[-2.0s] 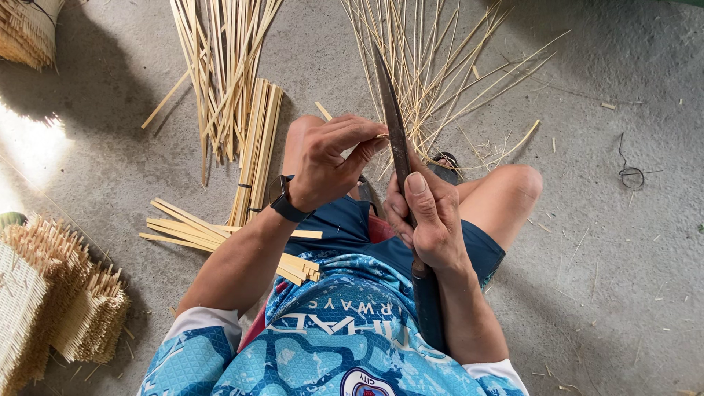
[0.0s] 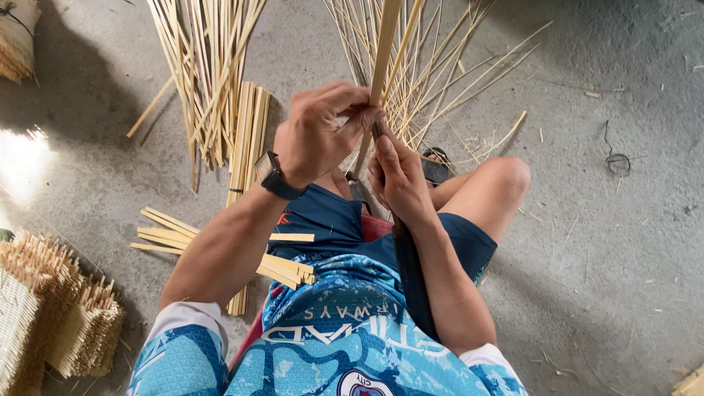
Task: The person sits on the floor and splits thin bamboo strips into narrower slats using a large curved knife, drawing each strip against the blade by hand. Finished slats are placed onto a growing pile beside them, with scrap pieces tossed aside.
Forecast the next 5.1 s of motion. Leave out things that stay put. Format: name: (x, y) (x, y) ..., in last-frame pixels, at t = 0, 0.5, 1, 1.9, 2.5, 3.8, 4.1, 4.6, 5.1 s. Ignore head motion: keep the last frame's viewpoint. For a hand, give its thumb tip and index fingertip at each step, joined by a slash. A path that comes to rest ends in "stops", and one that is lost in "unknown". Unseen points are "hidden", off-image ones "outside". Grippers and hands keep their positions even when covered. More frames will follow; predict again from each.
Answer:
large knife with black handle: (396, 209) (386, 229) (409, 236) (412, 231) (410, 226) (386, 206) (384, 207) (383, 209) (382, 213)
thin bamboo strip: (378, 77) hidden hidden (265, 86) (275, 67) (300, 116) stops
right hand: (386, 145)/(374, 122) (363, 168)/(360, 185) (393, 172)/(392, 190) (399, 171)/(396, 186) (397, 166)/(393, 180) (394, 200)/(357, 172) (394, 200)/(355, 185) (396, 203)/(358, 205) (394, 212)/(358, 207)

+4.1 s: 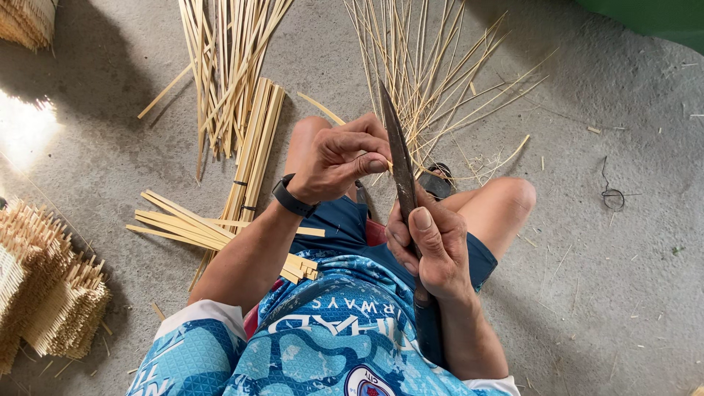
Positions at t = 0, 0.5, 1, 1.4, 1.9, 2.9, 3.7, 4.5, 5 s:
large knife with black handle: (411, 218) (411, 219) (409, 223) (407, 222) (405, 223) (486, 214) (633, 314) (561, 261) (469, 239)
thin bamboo strip: (339, 121) (341, 124) (341, 123) (336, 129) (312, 150) (340, 99) (271, 81) hidden hidden
thin bamboo strip: (236, 223) (236, 223) (236, 223) (236, 223) (236, 223) (236, 223) (236, 223) (236, 223) (291, 209)
left hand: (379, 169)/(393, 159) (379, 172)/(392, 164) (381, 180)/(393, 168) (383, 187)/(394, 177) (380, 194)/(376, 186) (331, 128)/(330, 133) (275, 97)/(272, 86) (235, 76)/(206, 57) (309, 191)/(318, 183)
right hand: (424, 213)/(384, 193) (426, 216)/(386, 212) (423, 223)/(385, 214) (424, 221)/(391, 226) (415, 218)/(381, 213) (532, 182)/(487, 217) outside/(679, 245) (620, 220)/(572, 200) (496, 179)/(465, 165)

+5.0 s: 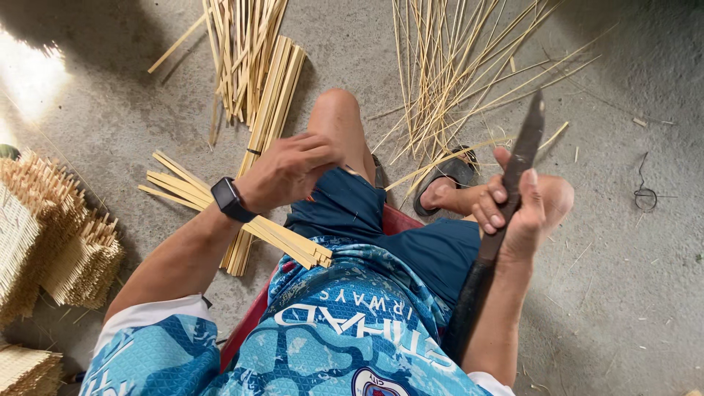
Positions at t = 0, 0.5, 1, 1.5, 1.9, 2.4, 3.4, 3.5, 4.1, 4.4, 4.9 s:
large knife with black handle: (495, 233) (454, 202) (438, 205) (440, 210) (439, 212) (509, 224) (555, 242) (535, 225) (511, 131) (524, 127) (594, 162)
thin bamboo strip: (308, 196) (382, 96) (380, 104) (380, 118) (374, 117) (418, 49) (510, 71) (510, 71) (484, 31) outside (284, 22)
loose bunch of bamboo strips: (242, 220) (242, 220) (242, 220) (242, 220) (242, 220) (242, 220) (240, 222) (235, 218) (239, 162) (225, 178) (231, 198)
left hand: (327, 170)/(337, 162) (417, 132)/(430, 113) (416, 143)/(425, 124) (419, 155)/(426, 140) (418, 153)/(425, 137) (395, 105)/(369, 81) (255, 280)/(265, 227) (240, 270)/(257, 239) (267, 213)/(271, 202) (256, 227)/(262, 215) (173, 77)/(175, 48)
right hand: (536, 172)/(501, 152) (469, 175)/(450, 123) (443, 177)/(435, 129) (456, 167)/(427, 174) (453, 168)/(432, 137) (556, 204)/(509, 146) (566, 183)/(560, 183) (532, 170)/(532, 173) (505, 129)/(513, 127) (511, 123)/(519, 122) (559, 147)/(557, 139)

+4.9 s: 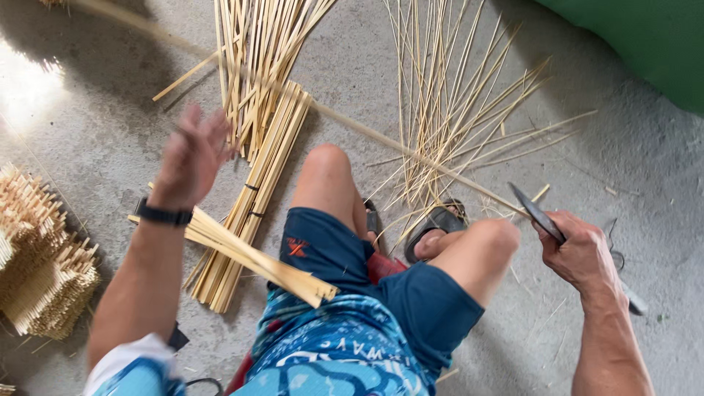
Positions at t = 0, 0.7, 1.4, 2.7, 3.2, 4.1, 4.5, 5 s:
large knife with black handle: (572, 244) (516, 318) (442, 300) (419, 289) (403, 278) (397, 275) (400, 281) (411, 288)
thin bamboo strip: (308, 101) (344, 86) (395, 215) (448, 252) (377, 224) (287, 150) (241, 121) (235, 65)
left hand: (194, 139)/(194, 103) (311, 121)/(320, 117) (420, 217)/(427, 208) (430, 217)/(433, 215) (373, 210)/(375, 195) (342, 160)/(343, 157) (177, 100)/(177, 76) (87, 71)/(103, 61)
right hand: (542, 226)/(540, 219) (539, 256)/(528, 222) (448, 270)/(435, 220) (417, 237)/(420, 190) (382, 231)/(416, 185) (384, 218)/(403, 182) (385, 211)/(394, 185) (405, 219)/(400, 215)

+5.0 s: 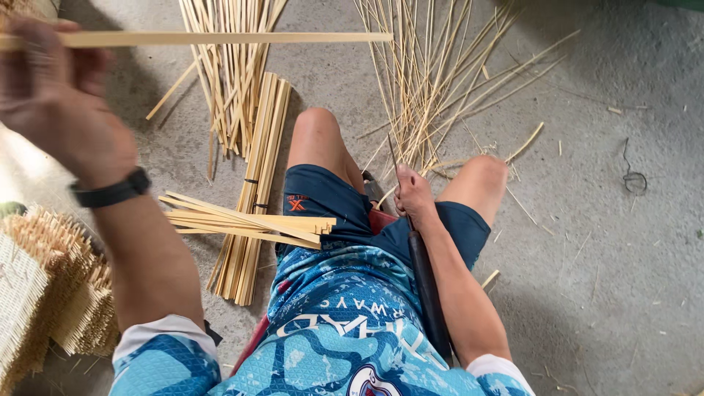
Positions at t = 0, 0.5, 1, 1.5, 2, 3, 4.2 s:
large knife with black handle: (414, 233) (408, 238) (385, 253) (391, 252) (465, 246) (433, 242) (417, 205)
thin bamboo strip: (192, 38) (370, 158) (512, 129) (406, 175) (300, 174) hidden hidden
thin bamboo strip: hidden hidden hidden hidden hidden (279, 252) (362, 114)
left hand: (54, 52)/(67, 42) (344, 183)/(346, 169) (325, 196)/(326, 184) (268, 209)/(275, 195) (119, 183)/(124, 177) (309, 248)/(314, 243) (389, 144)/(396, 127)
right hand: (392, 165)/(390, 166) (396, 165)/(381, 165) (375, 184)/(362, 191) (385, 188)/(370, 207) (481, 172)/(464, 168) (428, 202)/(425, 205) (418, 178)/(407, 129)

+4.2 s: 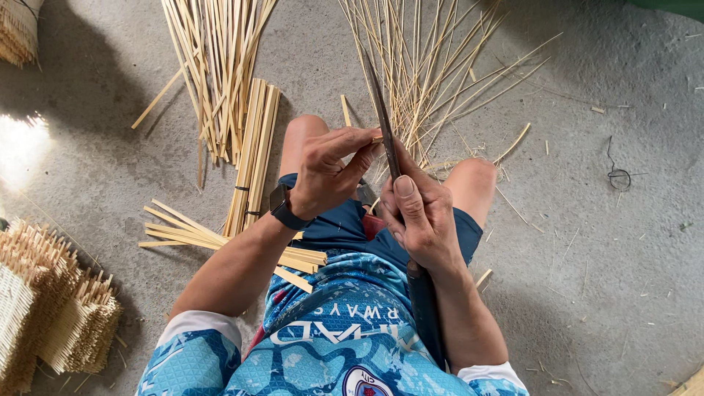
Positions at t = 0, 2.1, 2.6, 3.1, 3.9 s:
large knife with black handle: (404, 209) (401, 232) (400, 238) (409, 240) (409, 212)
thin bamboo strip: (349, 121) (358, 92) (304, 91) (270, 90) (330, 110)
left hand: (376, 149)/(382, 133) (349, 35)/(356, 29) unknown
right hand: (403, 183)/(392, 135) (377, 160)/(371, 135) (374, 173)/(372, 175) (392, 177)/(392, 191) (413, 177)/(390, 136)

